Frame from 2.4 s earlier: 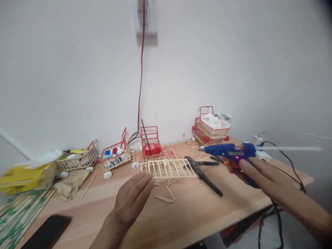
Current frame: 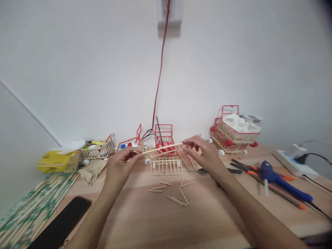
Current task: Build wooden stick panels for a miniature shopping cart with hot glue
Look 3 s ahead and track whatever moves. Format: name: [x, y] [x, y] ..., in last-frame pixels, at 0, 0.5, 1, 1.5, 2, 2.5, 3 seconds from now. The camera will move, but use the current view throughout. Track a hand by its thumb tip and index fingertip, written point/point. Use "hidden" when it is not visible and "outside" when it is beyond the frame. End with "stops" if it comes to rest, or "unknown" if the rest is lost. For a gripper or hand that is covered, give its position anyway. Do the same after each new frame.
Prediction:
ladder-like wooden stick panel: [162, 149] [164, 154] [164, 163] [166, 167] stops
left hand: [141, 154]/[141, 153] [146, 156]/[144, 152] [149, 160]/[146, 158] [150, 162]/[151, 158] [150, 163]/[153, 164] [149, 163]/[154, 162] [147, 164]/[151, 158]
right hand: [184, 147]/[182, 145] [184, 153]/[182, 153] [182, 163]/[182, 165] [182, 169]/[183, 173] stops

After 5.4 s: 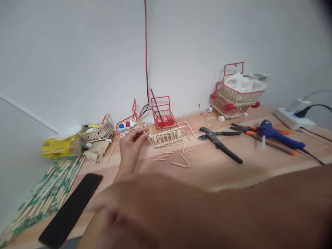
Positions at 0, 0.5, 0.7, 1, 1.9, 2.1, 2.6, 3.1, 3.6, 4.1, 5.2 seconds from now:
ladder-like wooden stick panel: [166, 137] [165, 138] [164, 138] [164, 138] [178, 123] [181, 121] [180, 120] [174, 133] [170, 138] [171, 137] [187, 114]
left hand: [147, 133]/[147, 129] [145, 134]/[145, 130] [145, 134]/[145, 130] [145, 133]/[145, 129] [131, 129]/[131, 130] [117, 125]/[119, 130] [142, 143]/[142, 149] [167, 141]/[163, 132] [172, 142]/[168, 138] [149, 152]/[147, 151] [142, 161]/[136, 155]

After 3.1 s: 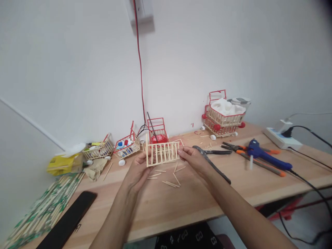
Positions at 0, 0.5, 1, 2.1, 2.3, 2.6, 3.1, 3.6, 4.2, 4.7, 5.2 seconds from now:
ladder-like wooden stick panel: [163, 153] [160, 157] [162, 156] [176, 135] stops
short wooden stick: [153, 178] [153, 178] [153, 178] [153, 178] [153, 178] [153, 178] [153, 178] [147, 180] [140, 181] [137, 182] [134, 183]
short wooden stick: [155, 175] [155, 175] [155, 175] [155, 175] [155, 175] [155, 175] [155, 175] [156, 178] [139, 181] [138, 180] [136, 180]
short wooden stick: [161, 171] [161, 171] [161, 171] [161, 171] [161, 171] [161, 171] [161, 171] [161, 171] [161, 171] [150, 176] hidden
left hand: [155, 160]/[153, 152] [160, 161]/[158, 157] [141, 170]/[140, 168] [133, 179]/[130, 172] [131, 178]/[129, 173] [130, 177]/[129, 179] [151, 176]/[155, 172] [152, 179]/[155, 180] [139, 180]/[142, 179] [145, 177]/[148, 180] [157, 180]/[158, 186]
right hand: [178, 150]/[180, 156] [176, 153]/[179, 160] [177, 152]/[181, 158] [188, 143]/[188, 146] stops

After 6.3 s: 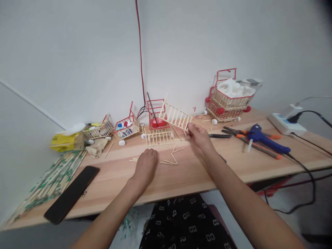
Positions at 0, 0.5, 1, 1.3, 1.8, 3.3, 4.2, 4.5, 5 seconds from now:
pair of short wooden sticks: [168, 163] [168, 163] [169, 161] [157, 157] [144, 154] [136, 154] stops
short wooden stick: [174, 158] [174, 158] [174, 158] [174, 158] [174, 158] hidden [170, 167] [156, 167] [151, 164]
short wooden stick: [178, 150] [178, 150] [178, 150] [178, 150] [178, 150] [178, 150] [170, 165] hidden hidden
left hand: [152, 159]/[155, 160] [153, 158]/[155, 162] [165, 161]/[167, 163] [153, 157]/[154, 159] [138, 158]/[143, 153] [176, 151]/[174, 152] [164, 163]/[165, 165] [147, 167]/[150, 170] [148, 164]/[150, 163]

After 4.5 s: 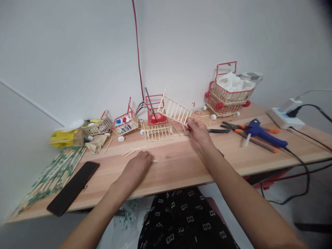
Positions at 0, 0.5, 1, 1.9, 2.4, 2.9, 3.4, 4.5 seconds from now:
ladder-like wooden stick panel: [175, 111] [173, 112] [174, 112] [175, 112] [175, 111] [174, 111] [174, 112] [160, 131]
short wooden stick: [154, 161] [148, 158] hidden hidden hidden hidden hidden hidden
left hand: [146, 162]/[149, 165] [147, 159]/[149, 158] [141, 153]/[144, 150] [154, 159]/[159, 152] [156, 147]/[157, 152] [157, 147]/[159, 151] [156, 157]/[158, 160] [138, 135]/[140, 133]
right hand: [187, 119]/[187, 124] [186, 120]/[186, 124] [186, 120]/[186, 124] [187, 119]/[187, 123] [188, 119]/[187, 123] [188, 119]/[187, 123] [188, 119]/[188, 124] [175, 129]/[176, 134]

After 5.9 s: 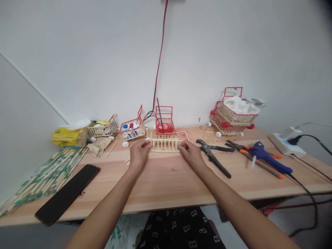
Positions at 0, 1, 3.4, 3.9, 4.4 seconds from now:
chopsticks in green-printed wrappers: hidden hidden [52, 169] [29, 172] outside
left hand: [150, 145]/[152, 143] [151, 145]/[152, 148] [53, 167]/[46, 172] unknown
right hand: [180, 146]/[181, 149] [182, 147]/[184, 152] [173, 176]/[167, 175] [171, 178]/[167, 176] [171, 179]/[167, 177]

